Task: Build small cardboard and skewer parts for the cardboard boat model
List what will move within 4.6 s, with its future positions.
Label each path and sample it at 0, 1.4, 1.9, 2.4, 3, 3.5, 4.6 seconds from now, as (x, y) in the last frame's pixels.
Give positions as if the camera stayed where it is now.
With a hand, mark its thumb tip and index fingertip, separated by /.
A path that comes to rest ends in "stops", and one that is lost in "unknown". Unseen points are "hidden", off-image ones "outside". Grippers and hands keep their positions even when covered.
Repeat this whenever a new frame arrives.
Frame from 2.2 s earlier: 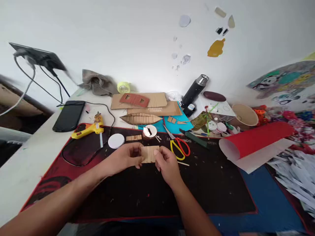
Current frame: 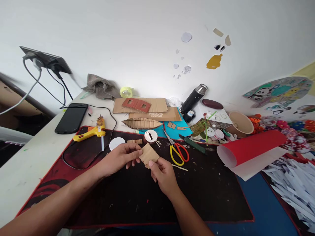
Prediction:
square cardboard piece: (149, 155) (146, 157) (145, 158) stops
left hand: (146, 152)/(141, 159) (148, 154)/(142, 158) (148, 153)/(142, 152) stops
right hand: (149, 161)/(147, 168) (151, 152)/(153, 160) (148, 155)/(151, 161) (147, 155)/(148, 159) (149, 154)/(151, 160) (150, 154)/(154, 161) (148, 155)/(150, 160)

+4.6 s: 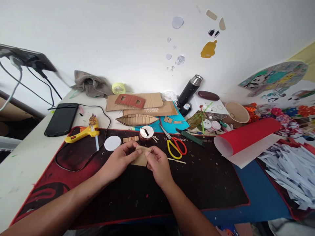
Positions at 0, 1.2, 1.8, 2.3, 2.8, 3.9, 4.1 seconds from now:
left hand: (143, 150)/(139, 151) (143, 157)/(148, 155) (138, 166)/(142, 152) (142, 165)/(148, 153) (144, 165)/(147, 154) (143, 167)/(148, 152) (142, 170)/(145, 150)
right hand: (144, 151)/(147, 156) (158, 156)/(156, 157) (168, 155)/(166, 156) (156, 157)/(154, 156) (153, 162)/(150, 160) (147, 170)/(147, 152) (148, 168)/(148, 151)

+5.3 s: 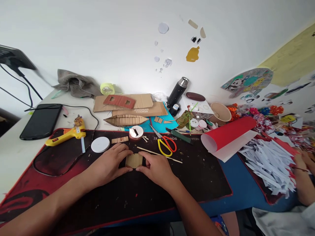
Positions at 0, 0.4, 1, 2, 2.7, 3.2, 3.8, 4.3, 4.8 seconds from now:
small corrugated cardboard strip: (120, 140) (120, 140) (120, 140) (120, 139) (119, 132) stops
left hand: (131, 167)/(133, 155) (127, 158)/(130, 155) (127, 152)/(128, 156) (119, 144)/(121, 139) (118, 133)/(117, 135) (130, 172)/(134, 154) (133, 168)/(129, 155) (132, 172)/(129, 154) (125, 171)/(130, 153)

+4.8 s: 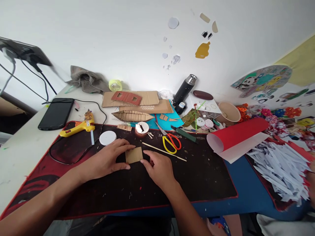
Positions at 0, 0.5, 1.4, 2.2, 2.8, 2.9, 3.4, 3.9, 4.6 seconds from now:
wooden skewer: (164, 151) (164, 151) (164, 151) (164, 151) (164, 150) (164, 151) (167, 155) (157, 141) (159, 142)
left hand: (131, 164)/(136, 147) (132, 164)/(137, 149) (134, 163)/(138, 149) (134, 165)/(139, 150) (136, 162)/(138, 150) (136, 162)/(138, 150) (134, 156)/(137, 145) (139, 153)/(147, 149) (136, 147)/(138, 146)
right hand: (143, 160)/(143, 151) (141, 159)/(142, 151) (144, 157)/(142, 151) (151, 152)/(145, 152) (156, 150)/(155, 145) (157, 150)/(156, 148) (167, 141)/(168, 145) (168, 134)/(167, 137) (165, 137)/(158, 140)

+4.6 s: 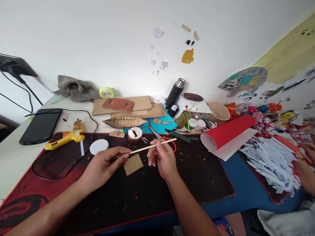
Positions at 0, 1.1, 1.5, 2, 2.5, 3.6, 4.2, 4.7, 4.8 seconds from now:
wooden skewer: (153, 146) (158, 156) (155, 159) (151, 158) (147, 159) (146, 156) (148, 156) stops
left hand: (129, 154)/(131, 153) (131, 165)/(135, 164) (133, 165)/(133, 168) (131, 164)/(134, 165) (132, 164)/(131, 168) (128, 165)/(129, 162) (129, 164)/(130, 162) (130, 164)/(132, 162) (131, 164)/(133, 162)
right hand: (158, 141)/(151, 144) (148, 156)/(141, 159) (139, 160)/(131, 162) (149, 154)/(142, 157) (143, 156)/(138, 160) (188, 135)/(186, 133) (186, 132)/(186, 133) (184, 132)/(184, 130) (184, 132)/(185, 130)

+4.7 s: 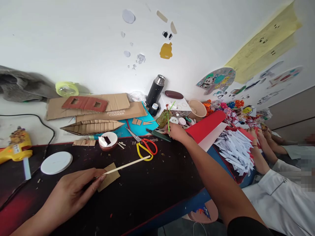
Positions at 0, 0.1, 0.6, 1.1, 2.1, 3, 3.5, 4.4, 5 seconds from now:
wooden skewer: (125, 166) (125, 166) (126, 166) (126, 167) (129, 161) (140, 178) (146, 173) (133, 170) (125, 171)
wooden skewer: hidden hidden hidden (177, 136) (131, 201) (133, 190) (144, 181) (131, 176) (122, 176)
left hand: (102, 179)/(105, 176) (102, 179)/(105, 176) (103, 178)/(106, 177) (103, 178)/(106, 180) (111, 189)/(118, 185) (133, 193)/(135, 195) (101, 177)/(101, 161) (112, 185)/(115, 171) (118, 187)/(121, 189)
right hand: (166, 131)/(166, 129) (166, 131)/(166, 129) (167, 130)/(168, 129) (168, 140)/(166, 139) (148, 160)/(148, 169) (145, 162)/(139, 171) (145, 156)/(145, 166) (135, 151)/(134, 159) (132, 157)/(126, 164)

